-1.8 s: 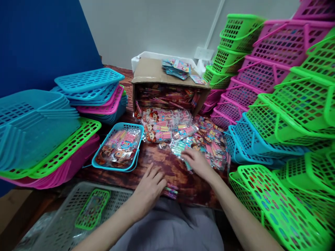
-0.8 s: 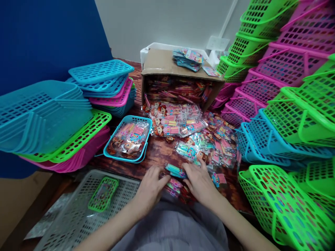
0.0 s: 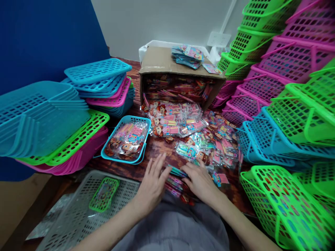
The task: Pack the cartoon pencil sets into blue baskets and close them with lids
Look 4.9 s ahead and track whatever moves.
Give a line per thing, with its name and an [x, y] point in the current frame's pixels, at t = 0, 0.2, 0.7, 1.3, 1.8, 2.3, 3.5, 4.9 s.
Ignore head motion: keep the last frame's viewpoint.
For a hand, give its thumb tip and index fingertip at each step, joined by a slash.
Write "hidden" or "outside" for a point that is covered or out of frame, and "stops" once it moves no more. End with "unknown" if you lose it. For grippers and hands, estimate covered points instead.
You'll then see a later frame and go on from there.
bundle of cartoon pencil packs: [175, 187] [178, 185] [179, 185] [178, 188] [178, 187] [179, 189] [177, 189] [175, 178]
green cartoon pencil pack: [186, 151] [186, 151] [184, 158] [177, 171] [179, 173] [180, 174] hidden hidden
pink cartoon pencil pack: [219, 178] [219, 178] [219, 178] [219, 178] [219, 178] [220, 189] hidden hidden
left hand: [159, 181]/[173, 168] [166, 179]/[179, 171] [165, 181]/[176, 174] [163, 183]/[174, 177] [166, 181]/[176, 177] [163, 182]/[175, 177] [165, 183]/[176, 177] [161, 182]/[178, 165]
right hand: [184, 177]/[180, 174] [185, 168]/[181, 166] [195, 161]/[192, 162] [189, 176]/[178, 169] [186, 178]/[180, 175] [219, 196]/[216, 183] [195, 180]/[184, 171] [198, 153]/[193, 152]

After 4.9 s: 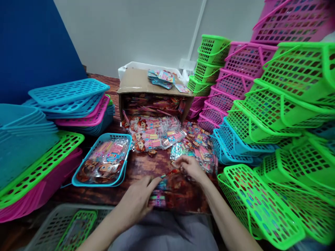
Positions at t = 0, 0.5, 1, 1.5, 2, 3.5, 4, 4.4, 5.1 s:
bundle of cartoon pencil packs: [160, 194] [159, 191] [160, 186] [158, 196] [157, 198] [160, 199] [159, 203] [156, 203] [157, 208]
pink and yellow cartoon pencil pack: hidden hidden hidden [165, 166] [165, 166] [165, 166] [141, 169] [125, 172] [125, 172]
left hand: [145, 202]/[162, 180] [143, 196]/[157, 179] [146, 192]/[158, 179] [146, 200]/[159, 181] [146, 199]/[159, 184] [150, 202]/[161, 186] [150, 205]/[159, 187] [147, 206]/[157, 189] [147, 204]/[160, 190]
right hand: [180, 164]/[175, 163] [186, 147]/[185, 134] [198, 139]/[191, 133] [196, 179]/[180, 163] [186, 149]/[188, 149] [164, 159]/[168, 161] [155, 163]/[157, 163] [165, 158]/[162, 156] [162, 186]/[158, 188]

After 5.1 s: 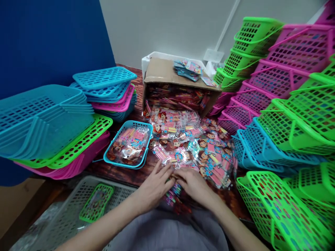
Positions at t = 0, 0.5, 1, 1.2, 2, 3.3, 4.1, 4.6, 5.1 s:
bundle of cartoon pencil packs: [174, 195] [177, 194] [178, 191] [177, 193] [172, 194] [171, 192] [134, 195] outside outside
blue plastic basket: [36, 113] [36, 113] [36, 113] [36, 113] [36, 113] [36, 113] [36, 113] [23, 121] [26, 118]
pink and yellow cartoon pencil pack: [162, 154] [162, 154] [162, 154] [162, 154] [159, 161] hidden hidden hidden hidden
left hand: [164, 190]/[177, 179] [165, 194]/[183, 175] [168, 193]/[177, 181] [167, 194]/[175, 185] [160, 197]/[171, 179] [162, 193]/[172, 178] [135, 232]/[138, 193] outside/[13, 249] outside
right hand: [180, 176]/[175, 178] [184, 155]/[181, 155] [184, 157]/[181, 158] [170, 157]/[168, 158] [171, 164]/[165, 158] [178, 180]/[172, 177] [188, 163]/[185, 160] [28, 127]/[21, 129] [31, 123]/[26, 129]

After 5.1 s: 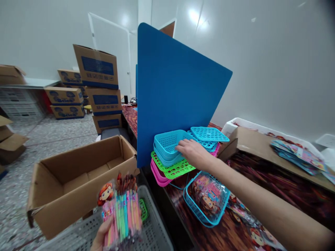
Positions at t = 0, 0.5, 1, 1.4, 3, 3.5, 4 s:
bundle of cartoon pencil packs: [121, 213] [127, 209] [127, 213] [128, 218] hidden hidden outside
blue plastic basket: [174, 144] [173, 145] [174, 144] [173, 131] outside outside outside
left hand: [119, 219]/[125, 207] [122, 214]/[132, 200] [122, 221]/[132, 209] [127, 226]/[134, 213] unknown
right hand: [184, 151]/[179, 152] [179, 154]/[182, 160] [179, 149]/[177, 154] [184, 136]/[187, 143] outside outside outside

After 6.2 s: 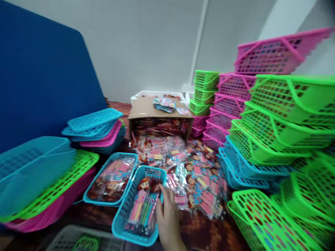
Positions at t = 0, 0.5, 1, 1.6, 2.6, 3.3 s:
small stack of cartoon pencil packs: hidden hidden hidden [180, 197] [187, 219] [186, 225]
right hand: [159, 198]/[157, 184] [153, 198]/[152, 185] [198, 203]/[200, 179] [183, 216]/[182, 195] [200, 227]/[191, 212] [193, 240]/[189, 213]

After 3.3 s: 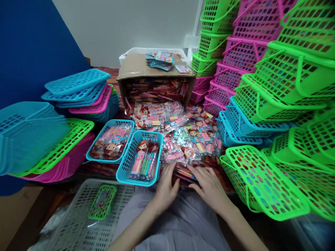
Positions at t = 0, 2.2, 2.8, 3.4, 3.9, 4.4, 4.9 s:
small stack of cartoon pencil packs: [185, 174] hidden [185, 179] [187, 182] [188, 183] stops
pink cartoon pencil pack: hidden hidden [173, 156] [186, 158] [186, 164] [185, 170] hidden
right hand: [191, 183]/[187, 166] [194, 177]/[189, 173] [178, 156]/[176, 150] [194, 164]/[190, 159] [190, 169]/[186, 164] [186, 170]/[183, 167] [195, 161]/[194, 154]

